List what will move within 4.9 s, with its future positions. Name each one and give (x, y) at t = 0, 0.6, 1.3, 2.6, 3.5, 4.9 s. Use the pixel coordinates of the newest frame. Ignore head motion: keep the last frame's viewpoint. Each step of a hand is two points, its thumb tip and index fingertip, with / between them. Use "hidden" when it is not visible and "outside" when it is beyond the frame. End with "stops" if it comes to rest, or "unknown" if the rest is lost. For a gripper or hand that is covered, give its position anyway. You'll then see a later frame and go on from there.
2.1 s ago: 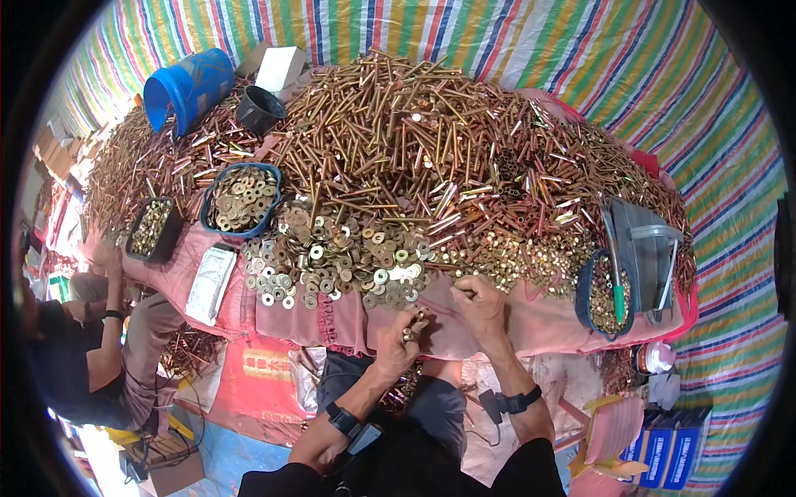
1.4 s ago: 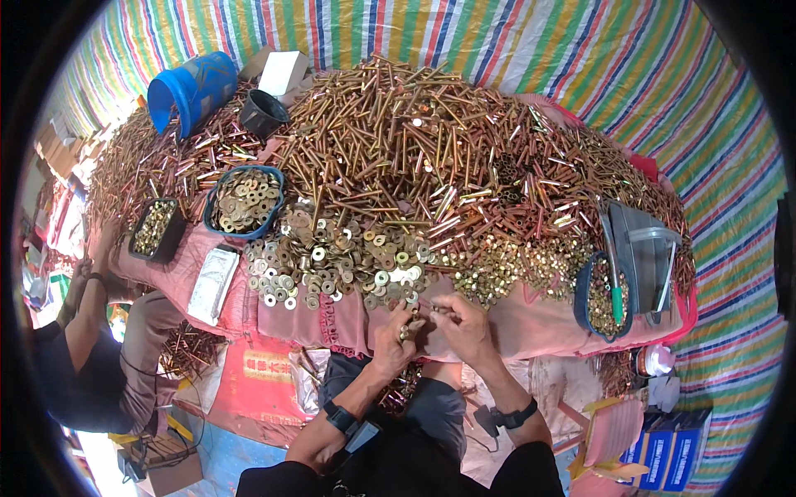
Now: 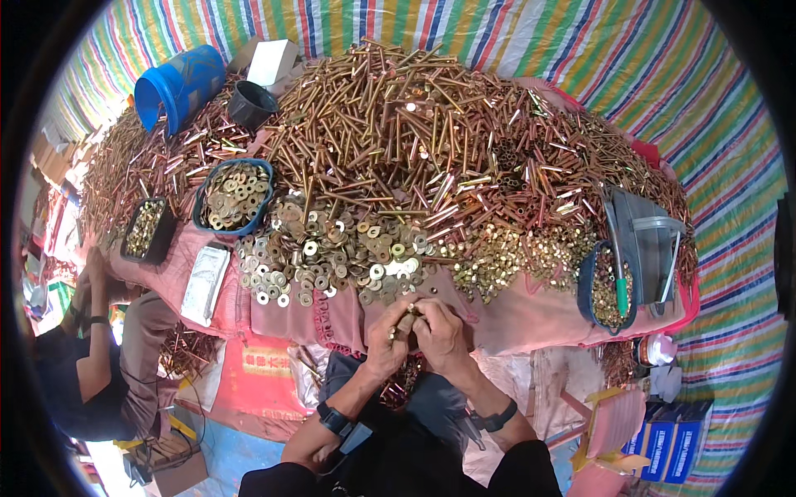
left hand: (409, 316)/(413, 298) (413, 314)/(417, 301) (414, 322)/(422, 298) (417, 326)/(426, 316) (408, 318)/(408, 301) (415, 319)/(416, 296)
right hand: (414, 319)/(418, 306) (436, 298)/(436, 288) (429, 310)/(426, 287) (418, 318)/(433, 311) (416, 287)/(420, 277) (438, 267)/(440, 254)

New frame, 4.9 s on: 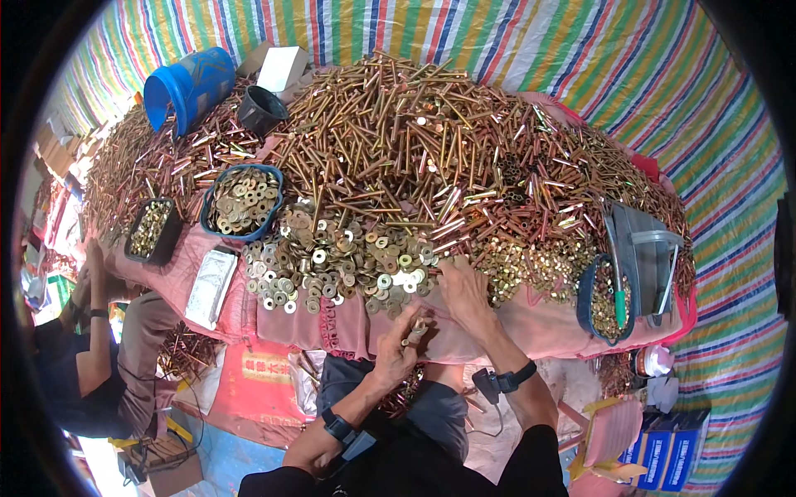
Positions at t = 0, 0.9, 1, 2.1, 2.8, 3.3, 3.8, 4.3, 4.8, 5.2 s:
bunch of brass expansion bolts: (414, 333) (410, 339) (411, 339) (416, 334) (411, 337) (412, 336) (397, 333) (388, 320) (412, 330) (414, 331)
left hand: (419, 328)/(422, 306) (413, 332)/(418, 310) (413, 331)/(418, 311) (413, 334)/(421, 307) (415, 337)/(421, 317) (413, 339)/(423, 323) (409, 325)/(412, 313) (399, 306)/(399, 290) (430, 323)/(429, 308) (418, 326)/(416, 299)
right hand: (443, 278)/(445, 266) (422, 329)/(417, 316) (423, 329)/(418, 317) (433, 321)/(428, 304) (416, 334)/(424, 316) (416, 335)/(424, 321) (440, 315)/(450, 313) (418, 316)/(420, 303) (412, 319)/(411, 317) (451, 278)/(459, 273)

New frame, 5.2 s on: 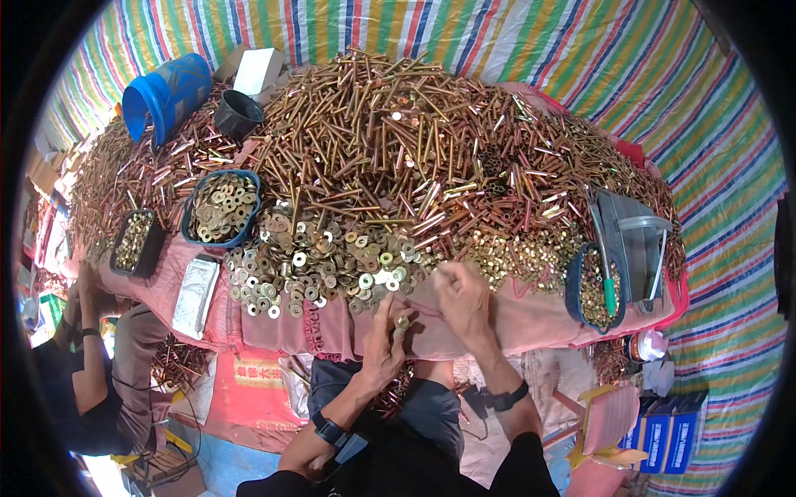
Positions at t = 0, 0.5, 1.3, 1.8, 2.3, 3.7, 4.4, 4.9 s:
left hand: (404, 325)/(400, 297) (402, 323)/(407, 310) (403, 328)/(406, 310) (402, 331)/(400, 314) (400, 328)/(396, 309) (400, 329)/(400, 323) (399, 329)/(402, 319) (397, 332)/(397, 326)
right hand: (434, 274)/(442, 269) (448, 250)/(452, 248) (409, 310)/(416, 290) (418, 316)/(418, 308) (422, 287)/(427, 278) (395, 325)/(401, 316) (390, 328)/(397, 315) (392, 332)/(395, 320)

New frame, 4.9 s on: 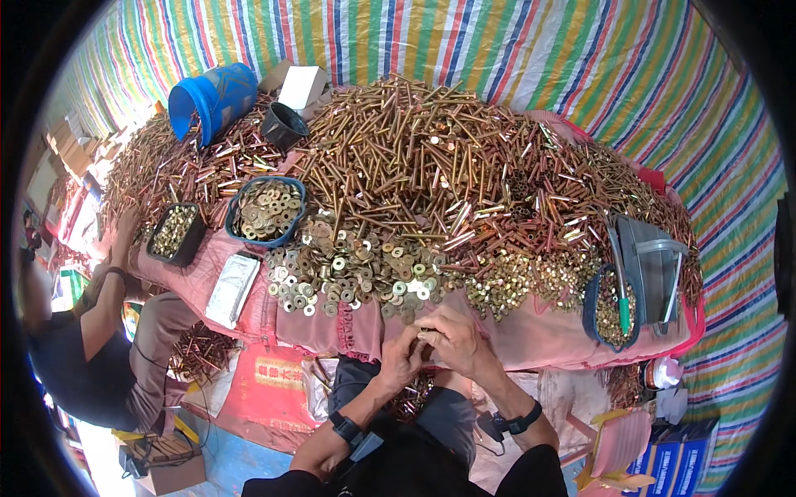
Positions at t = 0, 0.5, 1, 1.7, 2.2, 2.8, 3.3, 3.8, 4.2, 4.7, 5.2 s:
handful of long brass bolts: hidden hidden hidden (357, 182) (354, 181) (360, 196) (416, 218) (446, 283) (448, 287) (443, 298) (437, 295)
left hand: (423, 339)/(424, 333) (423, 341)/(423, 330) (429, 350)/(425, 344) (426, 370)/(425, 358) (424, 367)/(424, 357) (420, 363)/(421, 353) (434, 341)/(436, 329) (425, 296)/(435, 290) (407, 271)/(426, 277) (414, 268)/(430, 272) (425, 271)/(427, 266)
right hand: (420, 335)/(424, 325) (414, 339)/(426, 325) (422, 337)/(430, 326) (341, 209)/(347, 168) (348, 205)/(350, 177) (353, 209)/(360, 188) (404, 222)/(413, 214) (445, 277)/(458, 269) (442, 294)/(453, 287) (443, 302)/(446, 293) (442, 304)/(437, 290)

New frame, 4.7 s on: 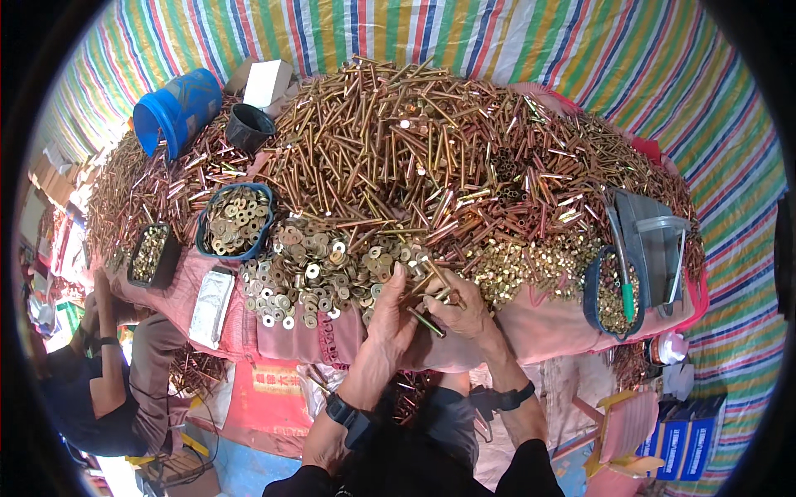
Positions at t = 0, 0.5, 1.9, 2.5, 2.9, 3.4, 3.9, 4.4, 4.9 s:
handful of long brass bolts: (428, 298) (422, 295) (414, 290) (428, 296) (436, 297) (433, 288) (398, 290) (391, 289) (413, 307)
left hand: (394, 269)/(412, 270) (407, 271)/(410, 263) (380, 271)/(409, 269) (418, 311)/(430, 255) (422, 311)/(428, 277) (417, 306)/(417, 280) (408, 300)/(399, 278) (398, 288)/(397, 277) (431, 312)/(423, 297)
right hand: (429, 303)/(432, 293) (428, 304)/(421, 289) (430, 302)/(426, 271) (447, 311)/(435, 291) (452, 303)/(438, 283) (452, 296)/(445, 253) (437, 283)/(436, 266) (417, 295)/(415, 277) (431, 272)/(432, 259)

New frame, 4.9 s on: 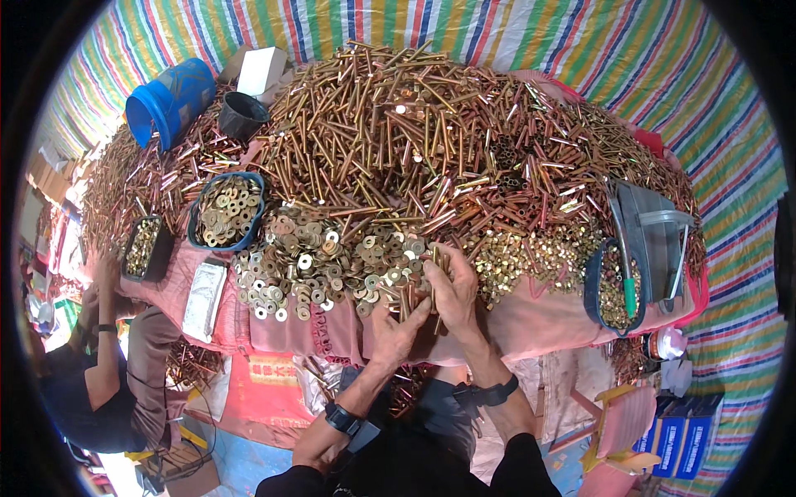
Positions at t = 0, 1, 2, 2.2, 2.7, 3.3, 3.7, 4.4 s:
handful of long brass bolts: (408, 298) (407, 304) (408, 316) (409, 319) (419, 325) (423, 332) stops
left hand: (427, 304)/(419, 288) (433, 310)/(410, 290) (434, 316)/(412, 289) (433, 318)/(410, 285) (446, 332)/(411, 283) (444, 342)/(422, 297) (453, 350)/(432, 299) (452, 346)/(434, 306)
right hand: (427, 262)/(428, 249) (432, 296)/(427, 265) (449, 306)/(446, 294) (433, 316)/(431, 302) (430, 333)/(430, 303) (430, 352)/(429, 334) (436, 356)/(426, 342) (440, 348)/(438, 332)

